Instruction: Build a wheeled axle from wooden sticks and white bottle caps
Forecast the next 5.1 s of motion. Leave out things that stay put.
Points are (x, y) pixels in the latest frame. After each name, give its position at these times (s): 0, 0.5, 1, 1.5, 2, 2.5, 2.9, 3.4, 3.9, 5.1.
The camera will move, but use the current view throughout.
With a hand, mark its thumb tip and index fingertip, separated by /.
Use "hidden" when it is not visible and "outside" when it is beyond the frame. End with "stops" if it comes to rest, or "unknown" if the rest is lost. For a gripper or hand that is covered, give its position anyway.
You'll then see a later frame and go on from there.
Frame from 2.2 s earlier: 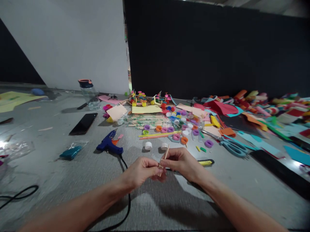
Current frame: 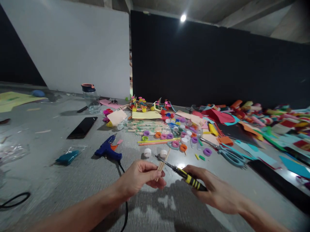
right hand: (198, 191)/(182, 176) (195, 190)/(180, 176) (194, 191)/(180, 178) (191, 189)/(179, 178) (190, 190)/(179, 176) (189, 190)/(178, 176) (190, 190)/(180, 177) (188, 189)/(179, 175) (193, 191)/(180, 179) (191, 190)/(180, 179)

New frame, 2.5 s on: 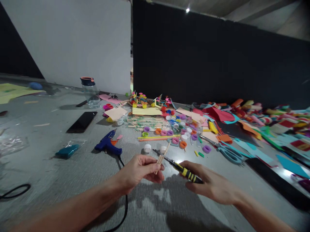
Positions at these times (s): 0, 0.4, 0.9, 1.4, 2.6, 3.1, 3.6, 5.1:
yellow and black snips: (184, 171) (184, 171) (183, 170) (183, 172) (183, 173) (197, 168) (213, 165) (198, 169)
left hand: (165, 166)/(164, 172) (165, 166)/(164, 171) (165, 165)/(164, 171) (166, 167)/(165, 173) (167, 167)/(165, 176) (165, 166)/(164, 172) (161, 167)/(157, 180) (166, 166)/(169, 169)
right hand: (188, 185)/(178, 171) (189, 185)/(179, 172) (187, 184)/(178, 171) (191, 186)/(179, 175) (190, 185)/(180, 175) (201, 175)/(199, 162) (167, 161)/(170, 167) (202, 173)/(199, 160)

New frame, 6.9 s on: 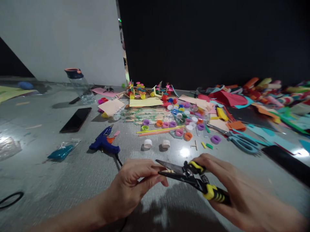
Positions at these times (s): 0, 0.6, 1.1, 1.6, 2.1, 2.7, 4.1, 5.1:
yellow and black snips: (194, 178) (195, 178) (197, 180) (194, 177) (200, 176) (197, 181) (198, 169) (186, 177)
short wooden sticks: (168, 171) (169, 171) (167, 175) (166, 172) (168, 173) (166, 174) (154, 159) (148, 158)
left hand: (162, 175)/(171, 186) (162, 174)/(169, 186) (164, 177)/(168, 191) (164, 175)/(169, 188) (166, 176)/(171, 192) (164, 174)/(169, 190) (162, 163)/(160, 170) (150, 154)/(149, 157)
right hand: (212, 190)/(194, 163) (214, 191)/(197, 162) (214, 190)/(200, 175) (213, 189)/(196, 166) (211, 187)/(196, 168) (214, 188)/(202, 181) (205, 178)/(200, 166) (189, 187)/(183, 166)

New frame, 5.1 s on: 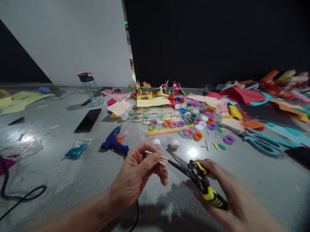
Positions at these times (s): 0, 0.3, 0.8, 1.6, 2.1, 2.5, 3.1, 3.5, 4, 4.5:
yellow and black snips: (198, 179) (191, 178) (194, 178) (200, 178) (201, 182) (202, 182) (203, 184) (204, 182) (202, 182) (201, 181)
short wooden sticks: (159, 159) (162, 161) (168, 164) (172, 172) (173, 173) (174, 173) (175, 175) (174, 170) (172, 173) (173, 176)
left hand: (161, 154)/(160, 157) (165, 162)/(166, 160) (165, 165)/(172, 165) (172, 171)/(178, 178) (173, 172)/(179, 182) (173, 171)/(178, 182) (174, 170)/(180, 181) (175, 167)/(178, 179) (171, 167)/(176, 178) (174, 171)/(176, 182)
right hand: (202, 189)/(194, 167) (200, 191)/(191, 168) (203, 191)/(193, 165) (205, 187)/(201, 161) (213, 192)/(202, 168) (218, 194)/(205, 176) (220, 197)/(206, 178) (218, 192)/(207, 176) (220, 195)/(206, 175) (219, 190)/(206, 166)

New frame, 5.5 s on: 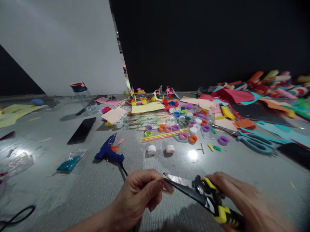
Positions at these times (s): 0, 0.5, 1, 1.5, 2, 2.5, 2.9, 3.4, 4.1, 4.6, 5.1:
yellow and black snips: (206, 196) (212, 185) (238, 170) (240, 174) stops
short wooden sticks: (166, 186) (166, 185) (170, 176) (161, 174) (164, 172) (163, 170) (162, 171) (161, 173) (159, 172) (164, 168) (166, 181)
left hand: (164, 180)/(173, 195) (166, 179)/(172, 193) (168, 176)/(167, 193) (167, 176)/(165, 189) (165, 171)/(163, 175) (166, 170)/(169, 177) (162, 165)/(165, 174) (165, 169)/(167, 181) (162, 166)/(166, 176) (163, 167)/(162, 173) (167, 171)/(164, 176)
right hand: (230, 210)/(209, 191) (222, 195)/(211, 180) (242, 177)/(245, 165) (167, 175)/(168, 182) (166, 175)/(170, 185) (162, 174)/(167, 185) (161, 182)/(166, 191) (162, 183)/(160, 193) (157, 177)/(160, 189) (168, 170)/(177, 181) (168, 192)/(160, 168)

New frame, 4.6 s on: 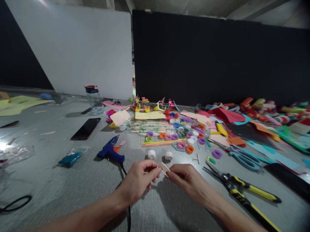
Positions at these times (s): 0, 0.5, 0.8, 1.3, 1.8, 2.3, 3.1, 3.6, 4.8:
short wooden sticks: (164, 170) (165, 181) (166, 178) (167, 174) (167, 170) (165, 171) (166, 174) (165, 177) (75, 151)
left hand: (164, 168)/(162, 175) (167, 171)/(164, 178) (170, 181)/(167, 173) (171, 183)/(168, 167) (172, 180)/(166, 163) (170, 178)/(171, 168) (171, 179)/(172, 170) (168, 184)/(175, 175) (69, 162)/(84, 136)
right hand: (167, 172)/(175, 184) (167, 191)/(161, 169) (164, 190)/(161, 168) (166, 184)/(163, 165) (168, 181)/(164, 163) (165, 180)/(162, 163) (170, 176)/(163, 168) (175, 180)/(165, 175) (119, 158)/(118, 152)

